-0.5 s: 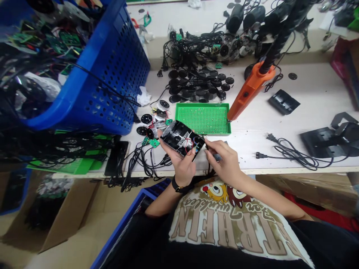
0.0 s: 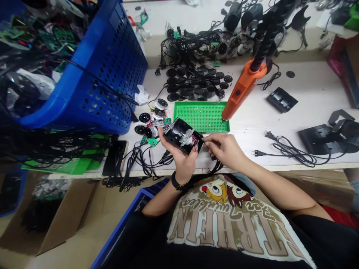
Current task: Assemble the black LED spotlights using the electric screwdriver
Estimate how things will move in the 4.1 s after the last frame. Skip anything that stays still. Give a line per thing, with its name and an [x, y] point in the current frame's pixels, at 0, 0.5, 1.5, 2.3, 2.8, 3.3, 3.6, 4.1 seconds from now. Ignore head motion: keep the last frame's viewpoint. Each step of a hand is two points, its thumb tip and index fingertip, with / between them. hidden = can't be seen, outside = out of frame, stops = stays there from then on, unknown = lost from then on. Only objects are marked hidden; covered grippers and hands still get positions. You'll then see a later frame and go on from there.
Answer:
black spotlight body with wiring and power cord: [183, 137] [183, 138] [203, 142] [201, 142] [189, 139] [192, 140] [193, 138] [191, 144]
curved black plastic cover: [282, 100] [282, 100] [282, 100] [282, 100] [276, 95] [261, 114] [262, 117] [230, 137]
left hand: [201, 145]/[157, 127] [203, 145]/[158, 128] [208, 154]/[195, 124] [207, 151]/[193, 126] [193, 148]/[183, 128] [198, 149]/[186, 127] [201, 150]/[181, 125] [184, 153]/[180, 129]
right hand: [207, 142]/[200, 142] [204, 144]/[200, 143] [215, 135]/[212, 126] [216, 139]/[211, 123] [268, 103]/[281, 89] [264, 109]/[266, 108] [257, 125]/[268, 117] [227, 147]/[232, 123]

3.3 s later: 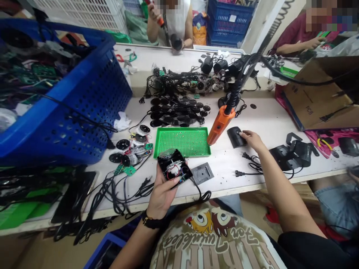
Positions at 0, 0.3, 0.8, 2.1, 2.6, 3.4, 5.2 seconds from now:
curved black plastic cover: [237, 137] [237, 140] [211, 162] [215, 123] stops
left hand: [179, 176]/[168, 154] [182, 178]/[163, 152] [165, 182]/[162, 156] [166, 164]/[176, 154] [169, 164]/[174, 155] [180, 172]/[175, 155] [181, 168]/[173, 149]
right hand: [239, 133]/[240, 132] [234, 148]/[243, 140] [208, 171]/[211, 148] [221, 142]/[225, 130] [250, 158]/[253, 147] [286, 194]/[285, 186] [282, 120]/[283, 119]

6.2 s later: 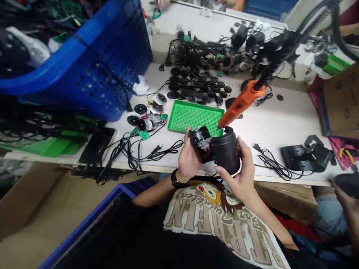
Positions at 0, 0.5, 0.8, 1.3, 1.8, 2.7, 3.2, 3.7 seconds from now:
black spotlight body with wiring and power cord: [201, 144] [197, 148] [195, 147] [196, 148] [192, 141] [196, 149] [208, 155] [215, 160]
black spotlight shell with honeycomb lens: [225, 151] [203, 143] [201, 142] [201, 145] [196, 137] [199, 144] [208, 152] [217, 157]
left hand: [189, 138]/[194, 125] [185, 143]/[185, 126] [202, 152]/[185, 125] [205, 156]/[187, 128] [193, 136]/[195, 133] [198, 153]/[195, 137] [217, 172]/[206, 143] [225, 177]/[214, 145]
right hand: [218, 166]/[239, 137] [201, 158]/[213, 130] [202, 160]/[213, 131] [201, 164]/[213, 133] [203, 160]/[212, 134] [204, 159]/[202, 150] [216, 166]/[212, 137] [221, 160]/[214, 141]

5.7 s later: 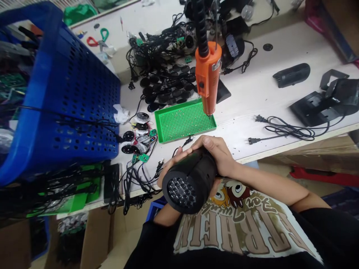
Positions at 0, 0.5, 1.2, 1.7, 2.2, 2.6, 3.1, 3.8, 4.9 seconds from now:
black spotlight body with wiring and power cord: [192, 179] [190, 182] [200, 163] [204, 148] [212, 146] [207, 144] [200, 154] [203, 214] [227, 193]
black spotlight shell with honeycomb lens: [189, 179] [187, 183] [200, 162] [204, 144] [212, 141] [208, 141] [199, 150] [200, 203] [225, 188]
right hand: [202, 137]/[192, 153] [202, 145]/[195, 158] [205, 137]/[185, 152] [210, 128]/[194, 133] [219, 140]/[213, 126] [211, 118]/[202, 130] [210, 139]/[198, 143] [219, 242]/[213, 188] [229, 201]/[224, 181]

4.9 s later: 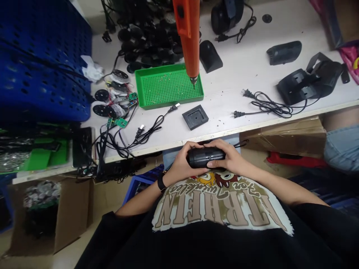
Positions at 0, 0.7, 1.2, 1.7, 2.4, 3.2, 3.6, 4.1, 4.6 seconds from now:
black spotlight body with wiring and power cord: [205, 158] [203, 159] [203, 160] [207, 161] [209, 159] [207, 161] [204, 159] [199, 157] [203, 150]
black spotlight shell with honeycomb lens: [204, 153] [201, 155] [201, 156] [205, 157] [208, 155] [206, 157] [204, 155] [198, 154] [201, 145]
left hand: [208, 170]/[201, 149] [209, 168]/[197, 151] [209, 167]/[198, 153] [211, 169]/[202, 154] [211, 167]/[203, 152] [210, 171]/[201, 155] [210, 169]/[199, 155] [208, 165]/[194, 154] [207, 158]/[192, 149]
right hand: [206, 165]/[204, 148] [207, 146]/[205, 147] [207, 143]/[206, 150] [218, 157]/[215, 160] [214, 151]/[214, 153] [211, 166]/[206, 152] [208, 162]/[204, 151] [204, 142]/[205, 148] [212, 132]/[202, 140]

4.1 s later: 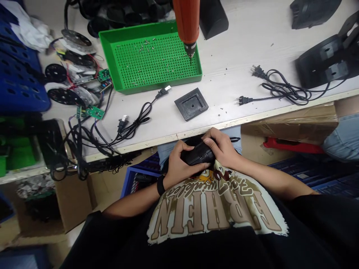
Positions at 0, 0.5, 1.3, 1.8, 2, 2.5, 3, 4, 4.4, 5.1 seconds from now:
black spotlight body with wiring and power cord: [198, 155] [202, 148] [213, 129] [210, 130] [205, 132] [204, 128] [210, 124] [203, 142] [206, 149] [198, 137]
black spotlight shell with honeycomb lens: [196, 151] [200, 142] [212, 123] [207, 122] [202, 124] [201, 121] [207, 118] [200, 135] [204, 145] [197, 130]
left hand: [208, 163]/[192, 150] [208, 157]/[189, 145] [222, 140]/[199, 125] [222, 144]/[200, 118] [216, 143]/[192, 123] [217, 136]/[195, 124] [226, 137]/[199, 117] [231, 172]/[198, 120] [217, 152]/[206, 141] [194, 135]/[185, 118]
right hand: [204, 138]/[205, 144] [215, 129]/[202, 135] [241, 113]/[217, 105] [228, 128]/[225, 94] [222, 134]/[220, 93] [224, 117]/[217, 103] [230, 112]/[220, 102] [209, 166]/[199, 122] [205, 170]/[200, 138] [200, 152]/[198, 117]

